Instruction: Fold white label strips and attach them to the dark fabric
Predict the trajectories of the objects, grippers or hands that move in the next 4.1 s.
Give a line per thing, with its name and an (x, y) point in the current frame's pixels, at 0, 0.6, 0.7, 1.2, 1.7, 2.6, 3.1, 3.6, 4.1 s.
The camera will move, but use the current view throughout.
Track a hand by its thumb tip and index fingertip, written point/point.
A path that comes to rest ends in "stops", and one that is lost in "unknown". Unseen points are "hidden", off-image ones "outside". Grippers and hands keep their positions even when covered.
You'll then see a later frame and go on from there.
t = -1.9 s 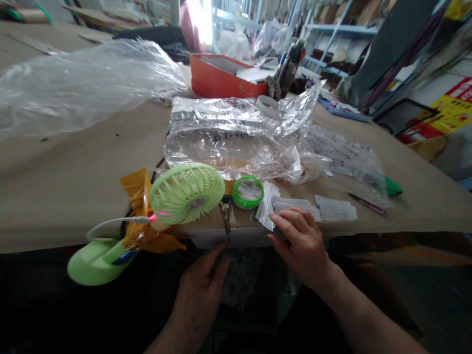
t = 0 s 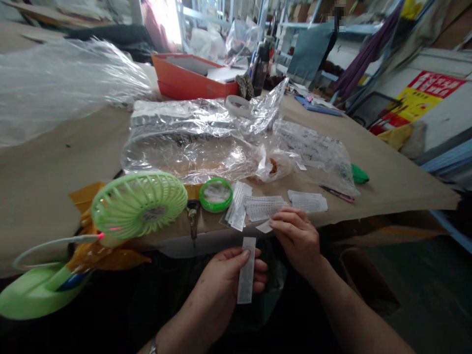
white label strips: (246, 270) (252, 284) (251, 288) (252, 283) (253, 285) (237, 288) (236, 293) (230, 297) (224, 293)
left hand: (255, 251)/(260, 254) (267, 263)/(273, 258) (267, 263)/(273, 257) (264, 260)/(265, 263) (263, 262)/(266, 264) (246, 262)/(251, 262) (249, 267)/(254, 273) (244, 266)/(249, 278) (238, 271)/(242, 286)
right hand: (276, 228)/(269, 230) (257, 286)/(256, 292) (258, 287)/(255, 296) (299, 224)/(301, 206) (304, 231)/(296, 227) (254, 292)/(249, 274) (245, 272)/(236, 254) (237, 265)/(238, 265) (233, 270)/(227, 248)

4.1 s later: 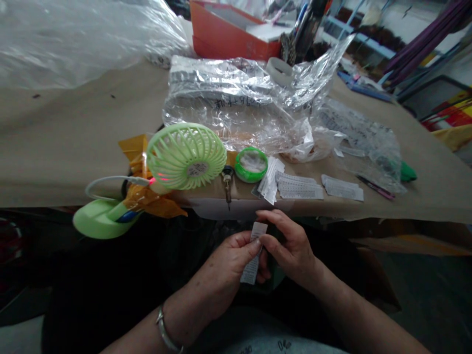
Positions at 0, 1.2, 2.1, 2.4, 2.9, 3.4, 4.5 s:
white label strips: (253, 255) (234, 235) (229, 214) (228, 210) hidden hidden hidden
white label strips: hidden hidden hidden hidden (268, 184) (271, 189) (272, 247)
left hand: (268, 238)/(270, 252) (244, 240)/(249, 244) (221, 218)/(229, 221) (221, 213)/(230, 219) (227, 231)/(231, 222) (255, 232)/(259, 239) (279, 229)/(285, 234)
right hand: (262, 237)/(256, 217) (238, 231)/(243, 237) (233, 215)/(233, 221) (233, 212)/(233, 218) (272, 215)/(267, 208) (279, 206)/(273, 205) (301, 220)/(293, 221)

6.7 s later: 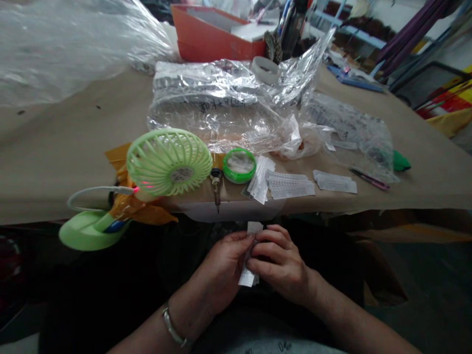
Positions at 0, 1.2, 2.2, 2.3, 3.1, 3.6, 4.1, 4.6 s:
white label strips: (250, 256) (244, 268) (238, 262) (238, 262) (218, 238) (215, 220) (216, 215) (214, 230)
left hand: (263, 239)/(264, 236) (260, 247)/(261, 264) (253, 246)/(256, 265) (253, 246)/(256, 261) (229, 243)/(236, 252) (213, 224)/(220, 225) (212, 219)/(220, 221) (209, 231)/(216, 236)
right hand: (255, 262)/(250, 268) (252, 244)/(250, 240) (254, 250)/(245, 226) (253, 250)/(243, 228) (225, 232)/(230, 236) (223, 220)/(224, 227) (224, 215)/(223, 220) (236, 225)/(237, 229)

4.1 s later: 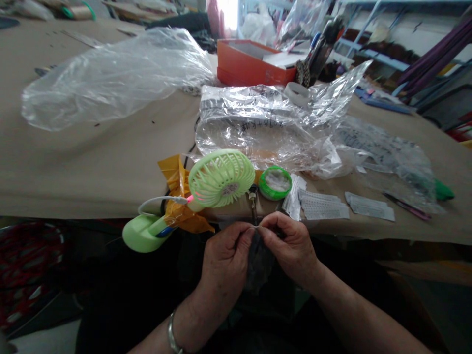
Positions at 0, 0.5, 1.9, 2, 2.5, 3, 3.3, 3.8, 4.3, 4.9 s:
white label strips: (257, 229) (253, 245) hidden hidden hidden hidden hidden hidden hidden hidden
white label strips: hidden (293, 204) (301, 223) (297, 231) (291, 254) (300, 265) (302, 266) (294, 271) (301, 273) (289, 270)
left hand: (250, 232)/(257, 235) (247, 244)/(252, 250) (298, 238)/(304, 245) (301, 231)/(308, 236) (305, 242)/(303, 243) (312, 249)/(316, 254) (321, 255)/(321, 254) (310, 256)/(305, 258) (317, 259)/(318, 262) (305, 257)/(308, 254)
right hand: (262, 230)/(261, 235) (278, 242)/(279, 246) (310, 239)/(302, 241) (309, 255)/(300, 258) (326, 221)/(317, 216) (310, 278)/(306, 282) (313, 278)/(307, 282) (361, 226)/(360, 210) (340, 260)/(336, 264) (298, 280)/(290, 288)

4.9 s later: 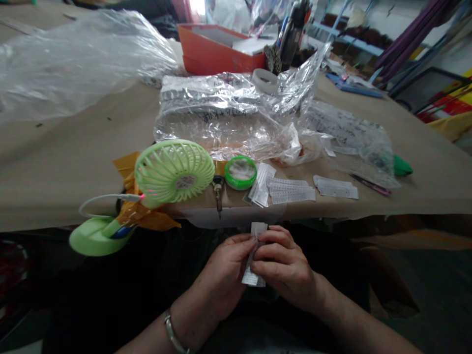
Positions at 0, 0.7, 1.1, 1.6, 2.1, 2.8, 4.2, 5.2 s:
white label strips: (254, 256) (258, 268) (257, 273) (243, 269) (226, 263) (220, 227) hidden hidden
white label strips: hidden hidden hidden hidden hidden hidden (259, 193) (264, 231)
left hand: (267, 242)/(271, 239) (266, 246)/(276, 259) (268, 255)/(276, 279) (256, 250)/(262, 260) (236, 245)/(242, 260) (216, 230)/(223, 233) (233, 243)/(236, 241) (272, 218)/(277, 224)
right hand: (261, 265)/(253, 273) (277, 254)/(265, 230) (270, 264)/(255, 250) (253, 255)/(245, 231) (235, 234)/(239, 240) (227, 225)/(228, 231) (268, 210)/(261, 205) (276, 248)/(268, 251)

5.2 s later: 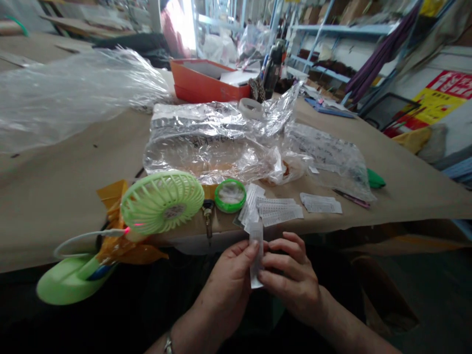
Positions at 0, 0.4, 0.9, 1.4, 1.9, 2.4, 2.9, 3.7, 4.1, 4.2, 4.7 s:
white label strips: (256, 256) (257, 268) (262, 273) (262, 282) (261, 281) (252, 278) (249, 281) (253, 300) (235, 297) (230, 298) (214, 296)
left hand: (263, 242)/(269, 248) (268, 252)/(270, 253) (272, 255)/(278, 258) (277, 260)/(276, 266) (275, 261)/(277, 267) (265, 262)/(267, 262) (260, 262)/(265, 265) (263, 278)/(269, 299) (248, 278)/(254, 288) (242, 277)/(248, 291) (222, 278)/(230, 291)
right hand: (268, 274)/(261, 278) (281, 227)/(275, 222) (270, 281)/(266, 286) (307, 234)/(310, 213) (331, 227)/(322, 221) (257, 285)/(250, 290) (266, 286)/(260, 279) (265, 291)/(246, 271) (243, 282)/(234, 256) (240, 275)/(233, 252) (225, 274)/(217, 258)

